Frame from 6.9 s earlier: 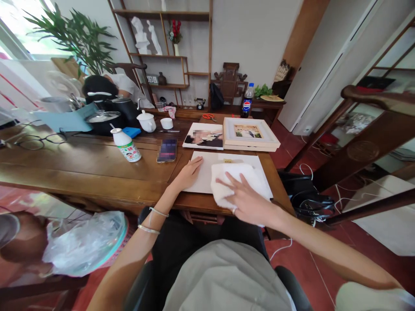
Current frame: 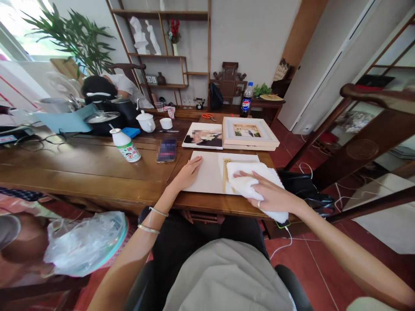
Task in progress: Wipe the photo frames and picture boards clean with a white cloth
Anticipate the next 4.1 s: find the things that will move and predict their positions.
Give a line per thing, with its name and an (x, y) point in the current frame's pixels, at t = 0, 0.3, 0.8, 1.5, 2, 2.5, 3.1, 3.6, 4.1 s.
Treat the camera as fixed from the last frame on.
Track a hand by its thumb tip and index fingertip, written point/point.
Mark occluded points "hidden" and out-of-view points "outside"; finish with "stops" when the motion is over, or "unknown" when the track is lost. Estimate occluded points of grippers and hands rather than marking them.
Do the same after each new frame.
white cloth: (255, 187) (251, 161) (260, 191) (257, 177) (249, 171) (243, 186) (233, 160) (223, 180) (217, 190)
right hand: (250, 200)/(251, 201) (244, 169)/(238, 167) (263, 208)/(250, 208) (252, 185)/(244, 183) (241, 172)/(235, 171) (239, 202)/(225, 197) (225, 171)/(218, 167) (212, 195)/(203, 187) (199, 211)/(197, 200)

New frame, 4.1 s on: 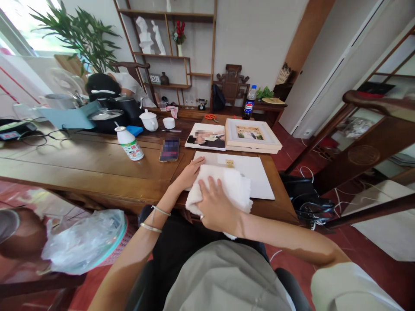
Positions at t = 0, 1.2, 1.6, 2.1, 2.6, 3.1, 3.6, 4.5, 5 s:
white cloth: (219, 192) (216, 157) (220, 155) (268, 177) (256, 166) (262, 193) (249, 160) (253, 162) (261, 193)
right hand: (200, 212)/(198, 201) (208, 151)/(207, 154) (210, 151)/(210, 152) (260, 178)/(256, 176) (250, 168)/(245, 164) (267, 209)/(253, 210) (242, 167)/(238, 165) (241, 169)/(238, 166) (253, 204)/(243, 202)

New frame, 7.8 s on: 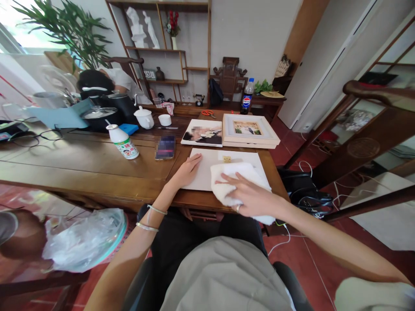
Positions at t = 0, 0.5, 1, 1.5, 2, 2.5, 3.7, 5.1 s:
white cloth: (241, 187) (235, 157) (225, 179) (219, 176) (220, 157) (220, 153) (253, 159) (258, 178)
right hand: (235, 204)/(227, 204) (226, 158)/(219, 151) (216, 194)/(207, 190) (205, 193)/(197, 187) (210, 152)/(206, 153) (212, 148)/(210, 149) (251, 168)/(238, 165) (258, 186)/(245, 187)

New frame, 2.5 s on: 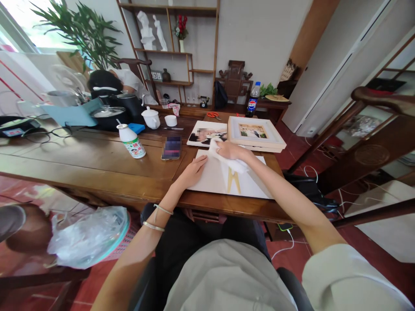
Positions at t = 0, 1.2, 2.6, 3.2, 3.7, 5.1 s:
white cloth: (226, 155) (258, 162) (264, 182) (267, 195) (254, 163) (253, 188)
right hand: (217, 150)/(216, 151) (256, 172)/(243, 168) (264, 190)/(250, 190) (267, 207)/(250, 204) (249, 165)/(242, 164) (247, 199)/(233, 197)

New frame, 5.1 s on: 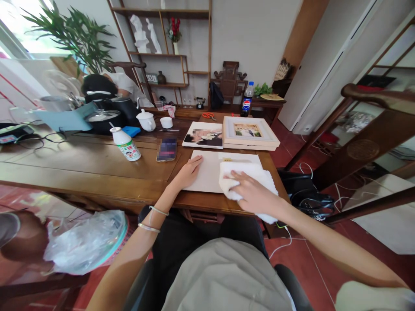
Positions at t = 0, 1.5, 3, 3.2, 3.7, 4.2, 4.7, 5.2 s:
white cloth: (247, 186) (220, 189) (206, 153) (221, 155) (257, 178) (253, 163) (260, 189) (251, 161)
right hand: (242, 197)/(228, 196) (210, 208)/(201, 200) (199, 148)/(197, 150) (214, 150)/(212, 152) (256, 184)/(246, 180) (244, 169)/(245, 168) (256, 201)/(258, 204) (241, 162)/(246, 167)

